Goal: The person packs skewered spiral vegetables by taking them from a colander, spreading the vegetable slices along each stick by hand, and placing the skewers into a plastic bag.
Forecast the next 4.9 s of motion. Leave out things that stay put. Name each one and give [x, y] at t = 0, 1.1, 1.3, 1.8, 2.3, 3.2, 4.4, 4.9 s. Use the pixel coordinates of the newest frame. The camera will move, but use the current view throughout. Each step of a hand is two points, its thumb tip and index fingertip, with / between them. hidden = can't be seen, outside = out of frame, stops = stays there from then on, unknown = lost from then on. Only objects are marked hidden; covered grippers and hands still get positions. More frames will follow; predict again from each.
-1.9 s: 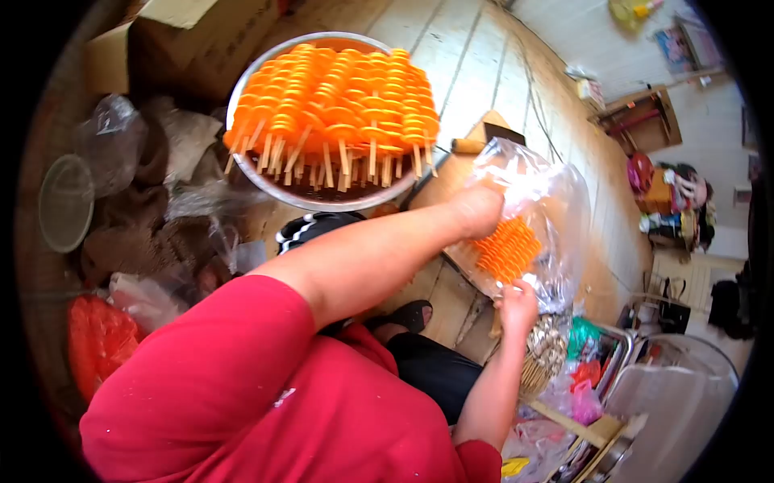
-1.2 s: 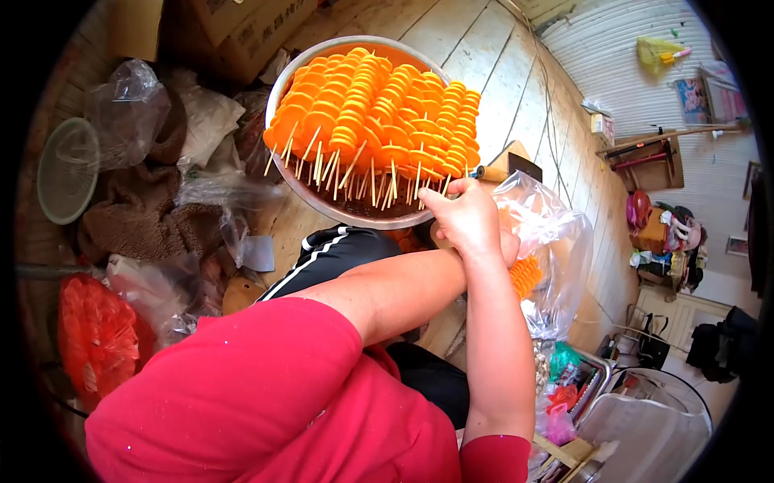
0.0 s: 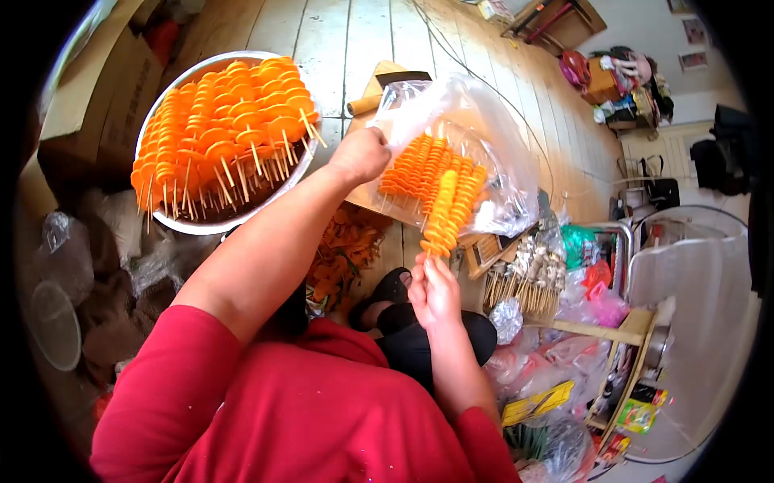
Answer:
clear plastic bag: [466, 151] [461, 159] [463, 160] [448, 152] [441, 129] [421, 140] [458, 163] [461, 161]
orange vegetable skewers: [447, 211] [404, 156] [406, 159] [402, 164] hidden hidden hidden hidden
orange vegetable skewers: [208, 111] [208, 111] [208, 111] [208, 111] [208, 111] [221, 116] [386, 157] [388, 157]
left hand: [384, 149]/[379, 149] [368, 147]/[364, 146] [372, 147]/[371, 144] [377, 158]/[384, 151] [394, 170]/[383, 170] [388, 171]/[392, 169] [365, 157]/[357, 161] [370, 157]/[362, 158]
right hand: [431, 259]/[421, 259] [374, 193]/[363, 201] [375, 191]/[362, 210] [364, 193]/[360, 215] [238, 193]/[241, 193] [184, 172]/[187, 179] [375, 194]/[364, 193] [381, 192]/[369, 203]

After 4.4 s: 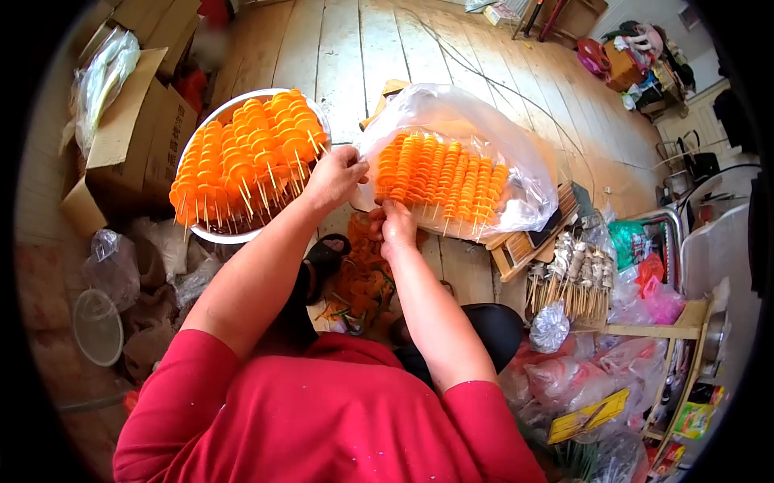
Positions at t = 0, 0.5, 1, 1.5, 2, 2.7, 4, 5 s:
clear plastic bag: [457, 157] [458, 154] [452, 153] [444, 155] [425, 150] [401, 149] [364, 152] [435, 147]
orange vegetable skewers: [397, 167] [395, 165] [387, 164] [375, 169] [375, 169] hidden hidden hidden
orange vegetable skewers: hidden hidden hidden hidden hidden [227, 164] [210, 165] [390, 172]
left hand: [365, 165]/[361, 170] [369, 163]/[364, 166] [363, 161]/[358, 161] [359, 162]/[354, 163] [350, 169]/[354, 168] [354, 184]/[358, 177] [320, 164]/[340, 158] [348, 168]/[352, 168]
right hand: [387, 200]/[376, 201] [391, 198]/[383, 211] [391, 187]/[388, 203] [370, 195]/[370, 201] [374, 203]/[373, 206] [371, 208]/[376, 219] [183, 211]/[198, 215] [379, 264]/[370, 253]

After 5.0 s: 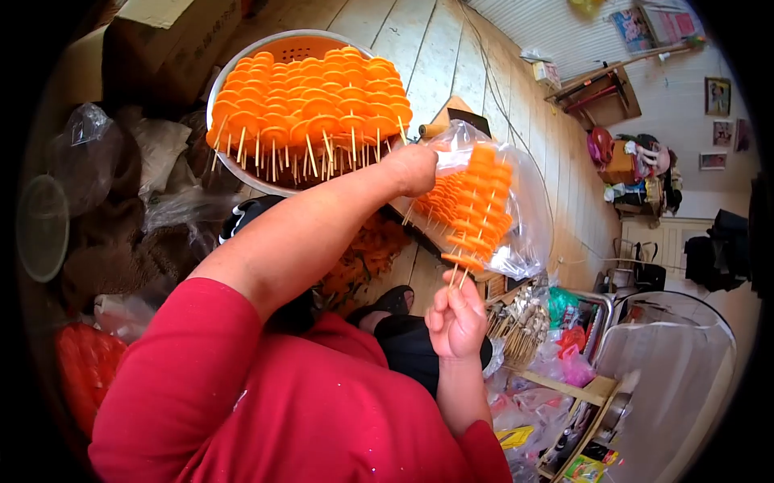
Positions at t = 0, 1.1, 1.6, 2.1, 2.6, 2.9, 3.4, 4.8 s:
clear plastic bag: [508, 199] [501, 200] [493, 179] [498, 185] [506, 191] [504, 188] [494, 191] [489, 199]
orange vegetable skewers: [479, 208] [454, 196] [461, 200] stops
orange vegetable skewer: hidden hidden [383, 94] [383, 91] [381, 92] [383, 89] [510, 209] [476, 206]
left hand: [424, 174]/[422, 174] [427, 171]/[425, 170] [435, 191]/[438, 186] [451, 201]/[454, 184] [449, 213]/[446, 199] [444, 212]/[441, 204] [431, 193]/[430, 184] [380, 318]/[398, 305]
right hand: [457, 286]/[448, 272] [439, 227]/[432, 222] [470, 183]/[473, 172] [390, 151]/[412, 135] [394, 130]/[392, 136] [397, 129]/[391, 133] [489, 266]/[481, 261] [417, 150]/[422, 146]

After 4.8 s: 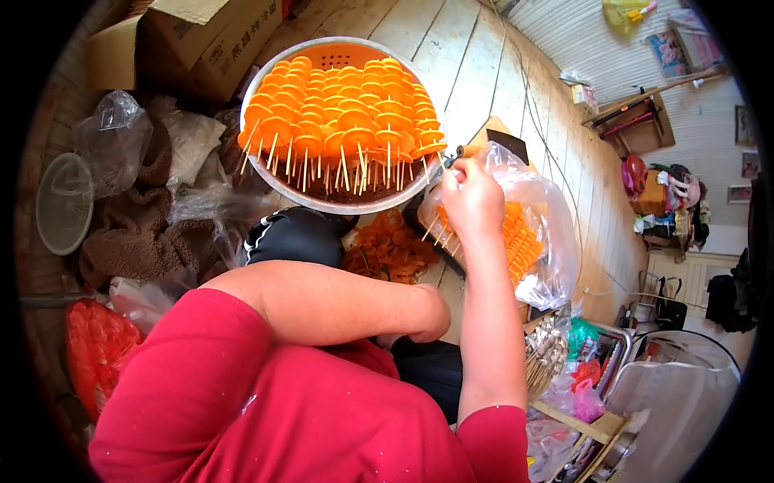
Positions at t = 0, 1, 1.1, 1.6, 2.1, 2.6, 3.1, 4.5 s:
orange vegetable skewer: [426, 121] [523, 258] [523, 253] [513, 237] [510, 236] hidden hidden hidden
orange vegetable skewer: hidden hidden hidden hidden hidden hidden [420, 163] [371, 277]
left hand: [398, 339]/[419, 327] [416, 329]/[421, 325] [420, 327]/[424, 323] [423, 324]/[431, 319] [418, 330]/[420, 325] [416, 241]/[420, 220] [409, 214]/[419, 196] [394, 285]/[379, 247]
right hand: [454, 172]/[459, 168] [491, 303]/[492, 298] [499, 287]/[500, 284] [493, 267]/[493, 263] [433, 269]/[433, 264] [382, 177]/[382, 178] [381, 165]/[381, 168] [375, 332]/[373, 336]

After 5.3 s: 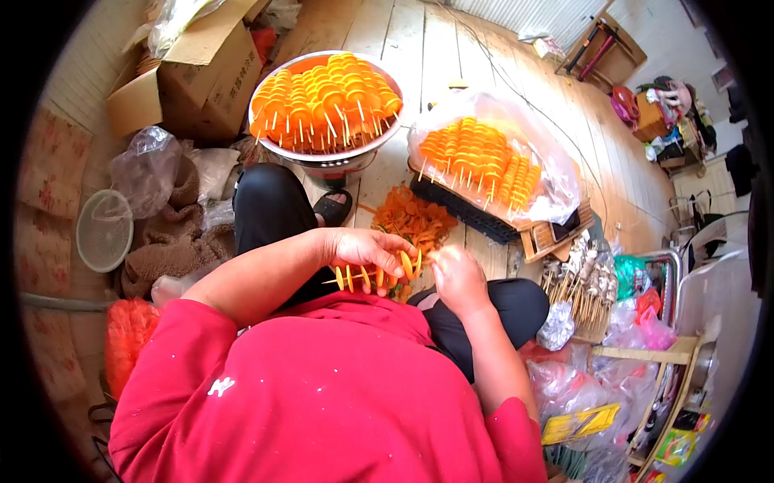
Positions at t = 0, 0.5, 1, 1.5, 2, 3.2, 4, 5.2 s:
orange vegetable skewer: [377, 272] [379, 277] [378, 280] [376, 280] [376, 281] [507, 172] [463, 106] hidden
orange vegetable skewer: hidden hidden hidden hidden hidden hidden [358, 66] [516, 171]
left hand: [402, 275]/[415, 255] [399, 273]/[413, 270] [397, 276]/[409, 272] [401, 276]/[411, 271] [402, 275]/[412, 268] [427, 148]/[434, 124] [430, 161]/[429, 128] [438, 151]/[435, 118]
right hand: [437, 265]/[434, 258] [432, 267]/[429, 260] [430, 268]/[427, 263] [429, 271]/[427, 266] [430, 271]/[427, 267] [495, 191]/[494, 193] [441, 117]/[440, 115] [510, 207]/[510, 208]

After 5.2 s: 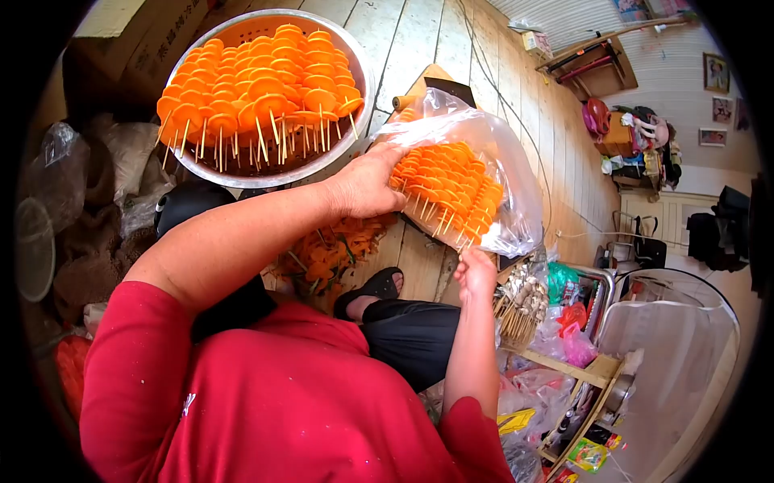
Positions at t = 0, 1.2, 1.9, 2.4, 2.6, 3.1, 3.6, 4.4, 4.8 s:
orange vegetable skewer: [481, 211] [472, 182] [471, 195] [471, 195] [471, 195] hidden hidden hidden hidden
pair of orange vegetable skewers: [272, 87] [272, 87] [260, 82] [280, 51] [392, 88] [492, 218] [505, 213] [492, 210] [472, 204]
left hand: [401, 198]/[407, 145] [395, 195]/[401, 148] [400, 205]/[405, 160] [400, 208]/[411, 162] [401, 204]/[416, 159] [399, 195]/[411, 151] [402, 194]/[410, 148] [402, 195]/[411, 148] [399, 186]/[425, 135]
right hand: [465, 249]/[465, 249] [464, 215]/[467, 209] [268, 129]/[282, 142] [299, 127]/[284, 130] [394, 226]/[376, 224] [479, 259]/[471, 255] [488, 242]/[483, 237] [468, 247]/[463, 248] [465, 248]/[459, 251]

